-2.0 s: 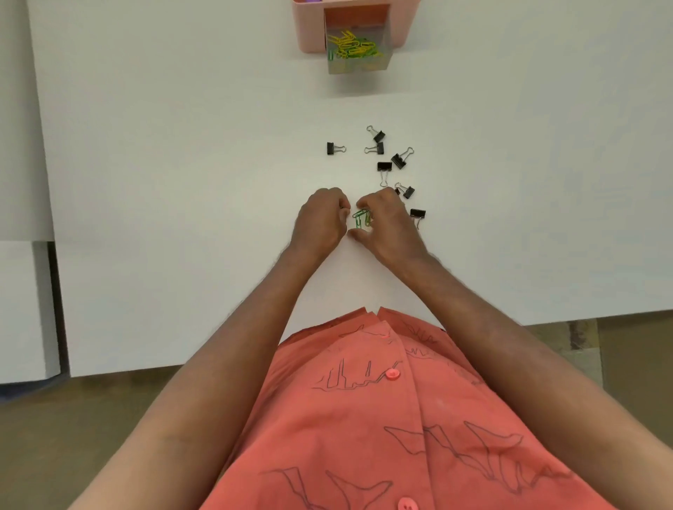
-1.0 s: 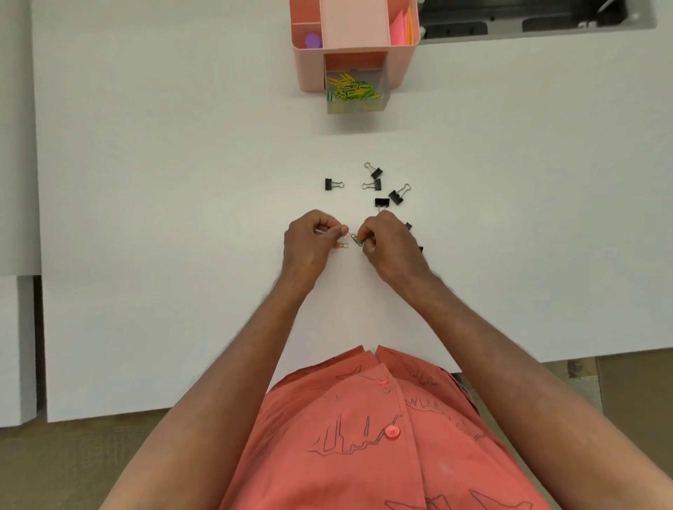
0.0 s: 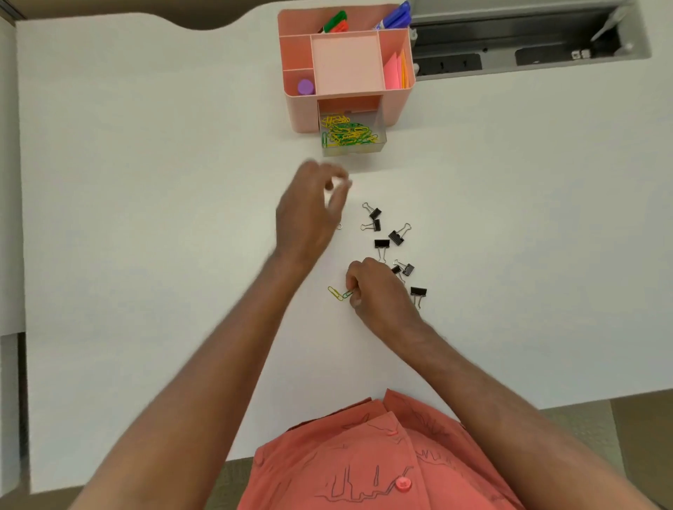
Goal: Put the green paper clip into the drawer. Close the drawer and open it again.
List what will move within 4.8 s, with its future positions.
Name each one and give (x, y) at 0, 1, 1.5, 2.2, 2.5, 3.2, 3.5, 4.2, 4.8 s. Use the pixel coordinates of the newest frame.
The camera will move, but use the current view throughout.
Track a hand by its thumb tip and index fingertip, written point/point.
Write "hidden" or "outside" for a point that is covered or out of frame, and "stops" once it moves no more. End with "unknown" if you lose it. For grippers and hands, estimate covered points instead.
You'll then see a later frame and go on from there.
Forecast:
green paper clip: (347, 294) (345, 293) (345, 291) (359, 283) (366, 279) (366, 277) (375, 201) hidden hidden
yellow paper clip: (334, 292) (338, 292) (339, 292) (349, 294) (353, 295) (364, 284) (372, 206) hidden hidden
left hand: (342, 196)/(343, 190) (326, 292)/(341, 285) (336, 295)/(340, 282) (341, 291)/(338, 291) (341, 292)/(337, 292) (358, 274)/(358, 277) (321, 190)/(324, 192) (307, 88)/(289, 87) (307, 101)/(286, 83)
right hand: (365, 293)/(353, 288) (369, 148)/(352, 144) (346, 308)/(354, 291) (357, 296)/(358, 290) (374, 285)/(370, 278) (366, 280)/(354, 272) (375, 208)/(371, 197) (392, 115)/(381, 104) (394, 123)/(356, 144)

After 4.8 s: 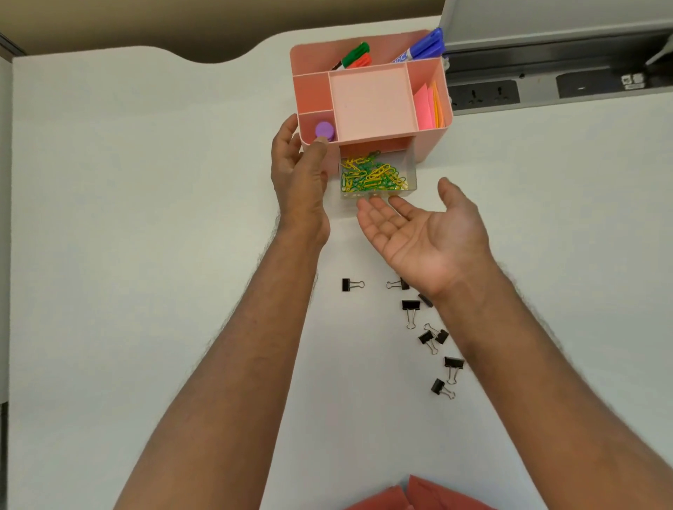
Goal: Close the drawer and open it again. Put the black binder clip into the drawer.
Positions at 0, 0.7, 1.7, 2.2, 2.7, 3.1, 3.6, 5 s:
clear drawer of paper clips: (377, 174) (373, 154) stops
clear plastic drawer: hidden (352, 167) (372, 164) (373, 179) (374, 191) stops
black binder clip: (401, 268) (401, 268) (401, 268) (401, 268) (401, 268) (401, 268) (402, 267) (428, 288)
left hand: (327, 149)/(302, 126) (327, 140)/(302, 122) (328, 140)/(304, 125) (327, 144)/(304, 126) (324, 137)/(298, 133) (346, 267)/(330, 235) (350, 309)/(355, 301) (367, 305)/(370, 306)
right hand: (431, 177)/(382, 195) (424, 144)/(382, 157) (364, 205)/(375, 157) (369, 224)/(377, 188) (391, 226)/(395, 186) (425, 298)/(433, 263) (407, 276)/(407, 264) (430, 290)/(430, 282)

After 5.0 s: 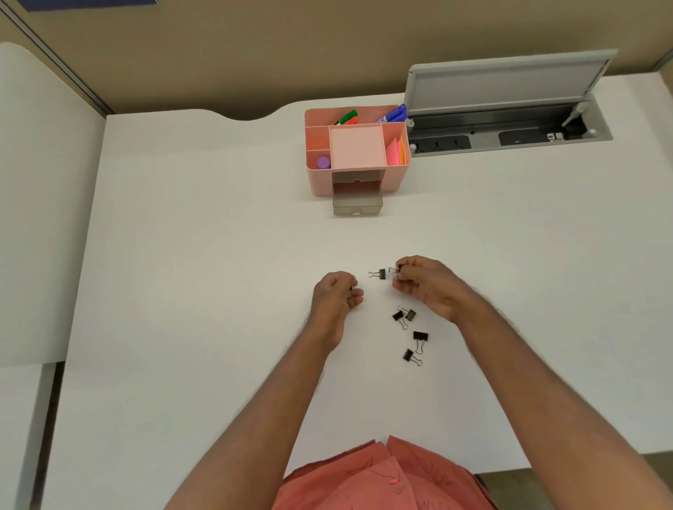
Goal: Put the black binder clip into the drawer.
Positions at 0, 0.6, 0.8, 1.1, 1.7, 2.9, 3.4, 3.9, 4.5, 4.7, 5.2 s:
black binder clip: hidden (335, 243) (336, 219) (355, 195) hidden hidden hidden hidden hidden hidden hidden
black binder clip: (396, 271) (362, 192) (362, 193) (365, 193) hidden hidden hidden hidden hidden hidden hidden
black binder clip: (380, 274) (380, 274) (380, 274) (380, 274) (380, 274) (378, 298) hidden hidden hidden hidden (349, 264)
black binder clip: (400, 318) (400, 318) (400, 318) (400, 318) (400, 318) (405, 310) (419, 306) (408, 277) (362, 186) (358, 196) hidden
black binder clip: (410, 356) (410, 356) (410, 356) (410, 356) (410, 356) (410, 356) (410, 356) (418, 359) (392, 347) (382, 343) (378, 343)
left hand: (351, 282)/(353, 282) (323, 245)/(331, 237) (324, 219)/(332, 212) (348, 189)/(353, 182) (375, 230)/(380, 217) (379, 306)/(384, 300) (404, 357)/(414, 338) (401, 360)/(411, 352) (368, 351)/(387, 343) (368, 341)/(381, 339) (346, 264)/(352, 257)
right hand: (399, 274)/(398, 266) (368, 196)/(355, 198) (367, 197)/(354, 195) (393, 203)/(380, 200) (416, 304)/(408, 294) (402, 313)/(405, 307) (422, 295)/(413, 291) (410, 280)/(405, 270) (370, 191)/(355, 190) (365, 196)/(352, 192) (401, 245)/(393, 239)

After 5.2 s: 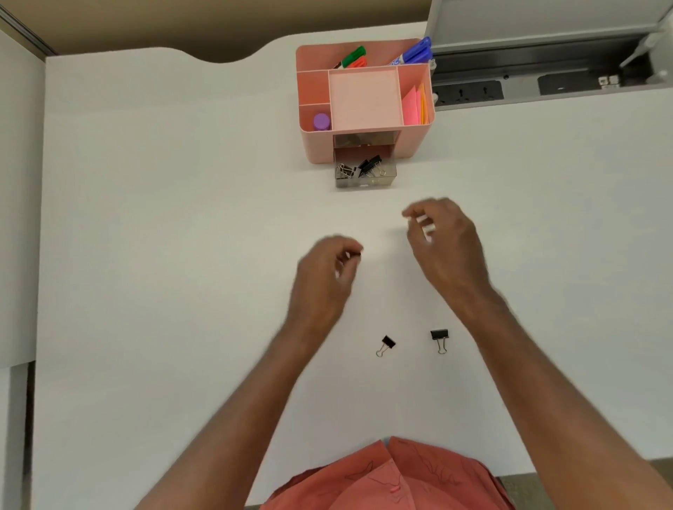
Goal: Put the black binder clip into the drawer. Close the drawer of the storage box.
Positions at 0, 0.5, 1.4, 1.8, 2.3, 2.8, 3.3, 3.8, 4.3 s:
clear plastic drawer: (365, 171) (365, 171) (365, 171) (365, 171) (365, 171) (365, 171) (365, 171) (362, 157) (363, 151)
black binder clip: (440, 338) (431, 333) (416, 325) (408, 331) (385, 179) (372, 162) hidden hidden hidden
black binder clip: (387, 344) (387, 344) (391, 346) (389, 341) (358, 173) (363, 164) hidden hidden hidden
left hand: (350, 254)/(358, 246) (350, 163)/(367, 154) (388, 359)/(389, 341) (381, 344)/(385, 338) (361, 179)/(360, 168) (354, 159)/(360, 152) (313, 110)/(301, 117) (312, 117)/(302, 111) (311, 109)/(301, 109)
right hand: (417, 230)/(408, 222) (430, 331)/(422, 318) (423, 310)/(411, 305) (409, 341)/(403, 323) (386, 188)/(378, 173) (385, 161)/(376, 154) (390, 184)/(379, 190) (403, 149)/(375, 160) (407, 164)/(381, 166)

